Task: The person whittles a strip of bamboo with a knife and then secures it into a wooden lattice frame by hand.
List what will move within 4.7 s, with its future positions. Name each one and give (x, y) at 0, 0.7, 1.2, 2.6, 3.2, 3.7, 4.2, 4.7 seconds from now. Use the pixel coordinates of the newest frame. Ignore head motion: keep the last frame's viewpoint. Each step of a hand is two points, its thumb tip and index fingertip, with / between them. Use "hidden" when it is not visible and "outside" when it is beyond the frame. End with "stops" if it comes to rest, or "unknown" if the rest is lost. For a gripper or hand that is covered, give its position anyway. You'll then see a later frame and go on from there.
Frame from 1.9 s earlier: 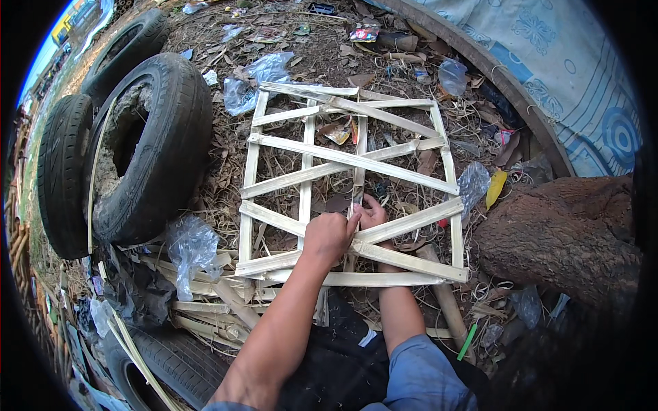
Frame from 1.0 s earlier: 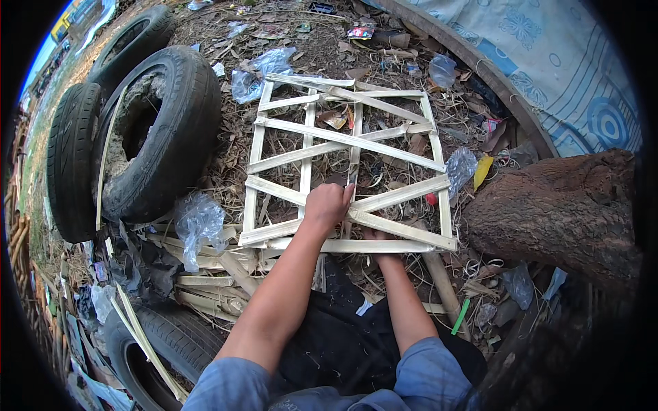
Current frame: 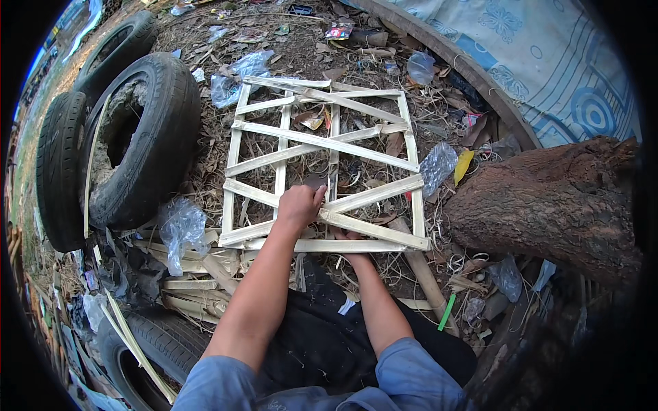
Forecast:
thin bamboo strip: (333, 169) (336, 167) (339, 165) (352, 168) (354, 173) stops
left hand: (325, 188)/(309, 204) (326, 188)/(310, 203) (328, 187)/(311, 203) (322, 181)/(305, 198) (319, 185)/(303, 202) (320, 186)/(306, 198) (293, 291)/(284, 283) (297, 319)/(289, 318)
right hand: (327, 227)/(338, 219) (333, 228)/(337, 220) (338, 228)/(341, 222) (349, 229)/(348, 228) (348, 232)/(354, 225) (381, 232)/(357, 226) (390, 246)/(354, 235) (357, 250)/(350, 238)

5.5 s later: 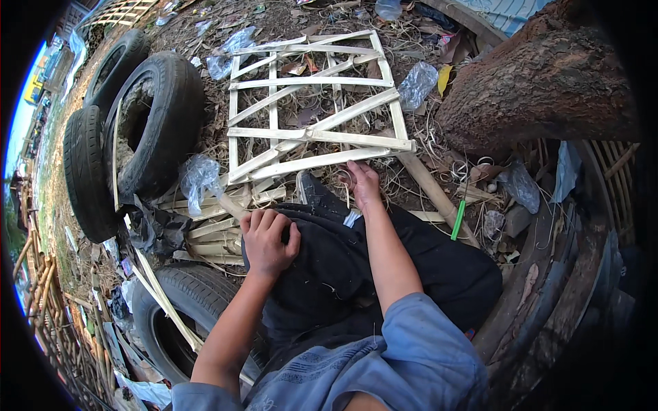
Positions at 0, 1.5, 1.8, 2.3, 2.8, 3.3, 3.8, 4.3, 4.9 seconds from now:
bamboo lattice frame: (311, 101) (311, 101) (311, 101) (311, 101) (311, 101) (311, 101) (302, 74) stops
thin bamboo strip: (337, 98) (337, 98) (330, 82) (328, 84) (321, 86) (310, 89) (308, 84) (308, 81) (307, 79)
left hand: (292, 225)/(286, 226) (296, 223)/(288, 225) (296, 224)/(288, 226) (295, 225)/(288, 227) (294, 226)/(288, 227) (296, 226)/(288, 227) (325, 172)/(314, 151) (314, 140)/(313, 134) (313, 147)/(311, 137)
right hand: (350, 163)/(347, 158) (367, 136)/(363, 136) (355, 145)/(355, 138) (348, 144)/(346, 141) (343, 152)/(341, 151) (333, 156)/(331, 153) (335, 160)/(334, 156) (340, 155)/(338, 151) (331, 146)/(331, 144)

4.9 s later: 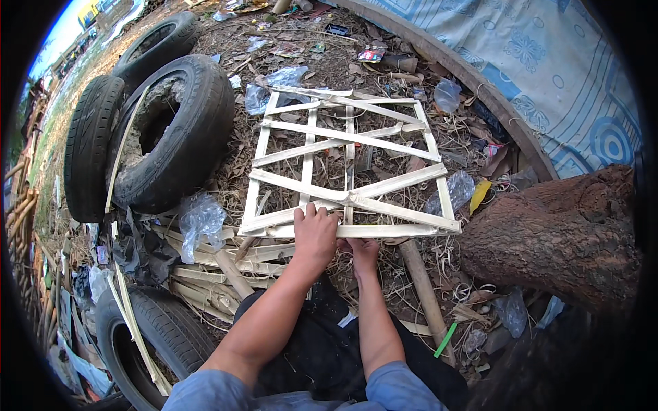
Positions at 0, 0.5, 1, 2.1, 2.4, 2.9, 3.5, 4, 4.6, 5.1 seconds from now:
left hand: (330, 236)/(331, 225) (325, 239)/(325, 233) (322, 235)/(324, 233) (334, 234)/(333, 232) (339, 231)/(338, 224) (336, 229)/(337, 220) (336, 228)/(339, 217) (338, 230)/(337, 220) (337, 228)/(337, 217) (339, 226)/(346, 215)

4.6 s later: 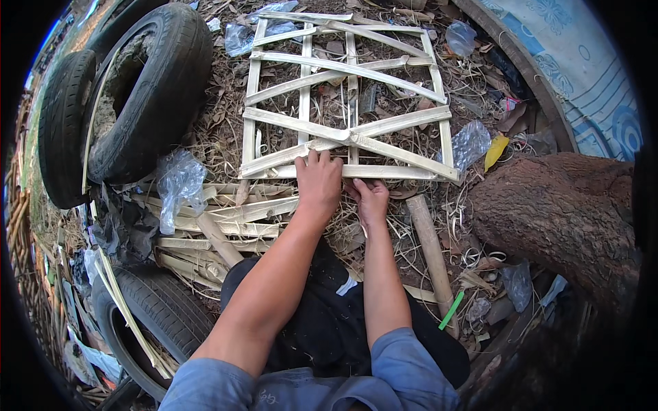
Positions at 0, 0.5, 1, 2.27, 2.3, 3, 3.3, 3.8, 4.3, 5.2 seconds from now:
left hand: (335, 180)/(336, 166) (337, 177)/(345, 164) (339, 180)/(346, 163) (335, 192)/(343, 156) (335, 191)/(343, 155) (340, 194)/(341, 148) (329, 208)/(332, 158) (277, 304)/(269, 288) (283, 299)/(277, 290) (285, 298)/(280, 293)
right hand: (356, 179)/(357, 172) (357, 175)/(353, 173) (356, 176)/(353, 173) (355, 178)/(350, 175) (355, 178)/(350, 175) (360, 183)/(357, 179) (385, 228)/(386, 214) (456, 309)/(460, 295) (429, 303)/(438, 285) (417, 312)/(429, 290)

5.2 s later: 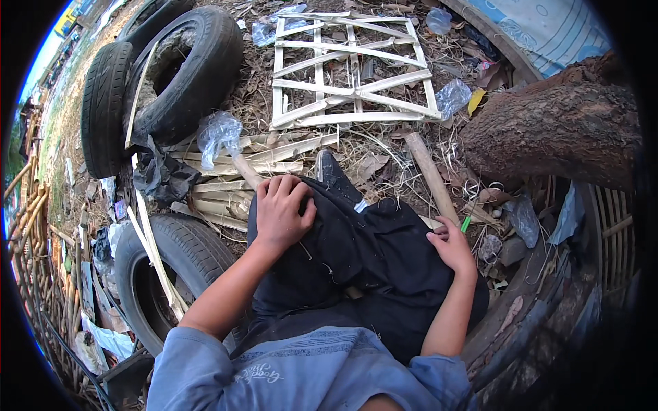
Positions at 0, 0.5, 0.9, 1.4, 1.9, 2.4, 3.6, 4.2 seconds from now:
left hand: (310, 202)/(306, 195) outside (325, 408)/(272, 398) outside (269, 401)/(302, 390) (283, 197)/(276, 197) (294, 195)/(287, 192) (291, 195)/(286, 192)
right hand: (429, 236)/(438, 218) (427, 237)/(436, 221) (438, 233)/(444, 216) (429, 236)/(436, 220) (426, 221)/(430, 212) (416, 181)/(414, 185) (421, 181)/(427, 179) (425, 168)/(429, 169)

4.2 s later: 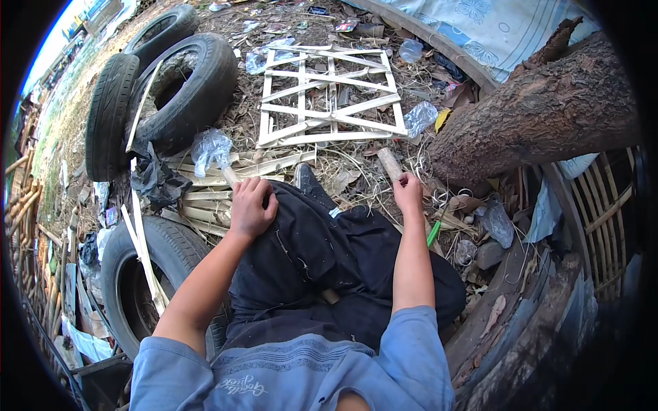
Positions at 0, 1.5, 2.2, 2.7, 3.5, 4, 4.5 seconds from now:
clear plastic bottle with red cap: (418, 118) (419, 119) (466, 65) (426, 91) stops
left hand: (273, 195)/(268, 193) (264, 209)/(258, 205) (270, 204)/(267, 199) (271, 199)/(267, 196) stops
right hand: (396, 180)/(400, 181) (412, 130)/(409, 137) (446, 77)/(466, 78) (374, 228)/(373, 221) (414, 223)/(417, 216) (409, 231)/(412, 226) (406, 231)/(409, 226)

